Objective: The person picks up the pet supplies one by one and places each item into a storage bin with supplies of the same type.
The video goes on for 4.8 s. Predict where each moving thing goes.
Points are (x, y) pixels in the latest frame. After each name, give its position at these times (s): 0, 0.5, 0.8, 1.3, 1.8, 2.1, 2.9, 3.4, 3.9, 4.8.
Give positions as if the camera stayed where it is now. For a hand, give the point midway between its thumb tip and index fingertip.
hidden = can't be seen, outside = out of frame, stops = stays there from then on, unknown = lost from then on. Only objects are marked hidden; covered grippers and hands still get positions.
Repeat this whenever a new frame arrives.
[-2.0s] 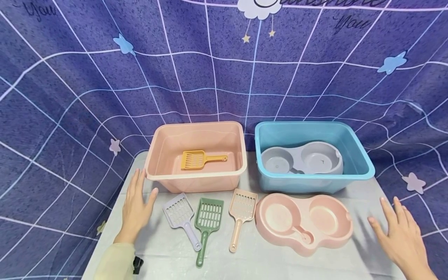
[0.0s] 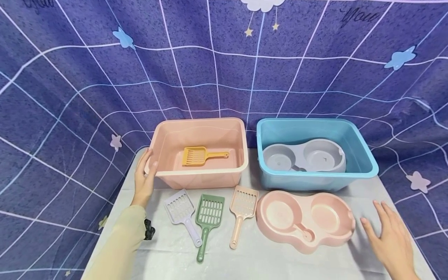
right hand: (366, 209) (355, 210) (344, 212) (326, 215) (304, 215) (290, 214) (263, 218) (251, 223) (243, 228) (241, 225)

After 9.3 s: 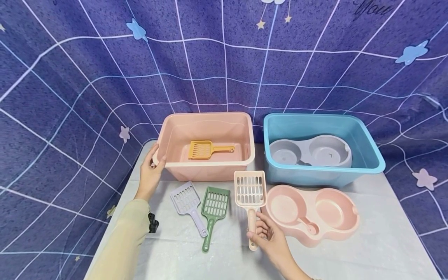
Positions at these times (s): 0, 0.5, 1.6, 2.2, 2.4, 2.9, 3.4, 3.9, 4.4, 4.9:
light pink litter scoop: (251, 200) (251, 198) (245, 186) (243, 179) (243, 175) (241, 166) (239, 159) (239, 155) (237, 151) (235, 145)
right hand: (247, 222) (247, 220) (241, 209) (239, 201) (239, 198) (237, 188) (235, 181) (235, 176) (234, 171) (232, 164)

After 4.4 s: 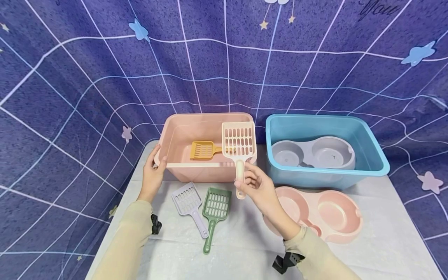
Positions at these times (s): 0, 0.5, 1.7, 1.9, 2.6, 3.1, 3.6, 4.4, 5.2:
light pink litter scoop: (239, 152) (237, 146) (236, 129) (236, 129) (233, 125) (234, 128) (228, 132) (226, 157) (226, 157)
right hand: (236, 172) (234, 166) (230, 145) (231, 143) (228, 140) (230, 141) stops

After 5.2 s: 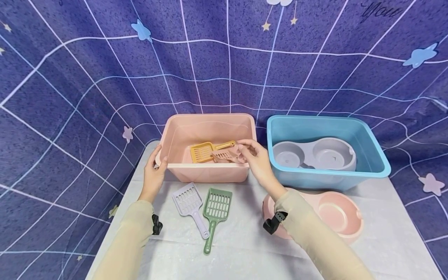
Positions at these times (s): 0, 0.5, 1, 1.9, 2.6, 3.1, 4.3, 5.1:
right hand: (234, 144) (230, 152) (226, 167) (226, 193) (225, 208) (221, 218) (213, 229) (212, 228)

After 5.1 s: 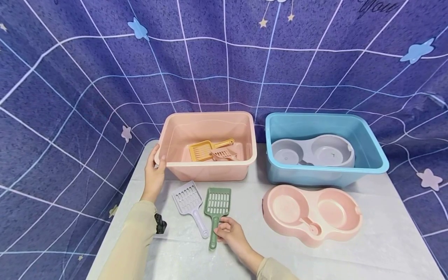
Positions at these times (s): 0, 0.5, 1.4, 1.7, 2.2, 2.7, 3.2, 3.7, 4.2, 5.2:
green litter scoop: (217, 212) (218, 210) (220, 207) (220, 207) (221, 206) (221, 203) (220, 201) (220, 198) (221, 188) (225, 158)
right hand: (212, 225) (213, 224) (216, 222) (216, 223) (217, 222) (218, 221) (218, 221) (218, 219) (220, 210) (223, 177)

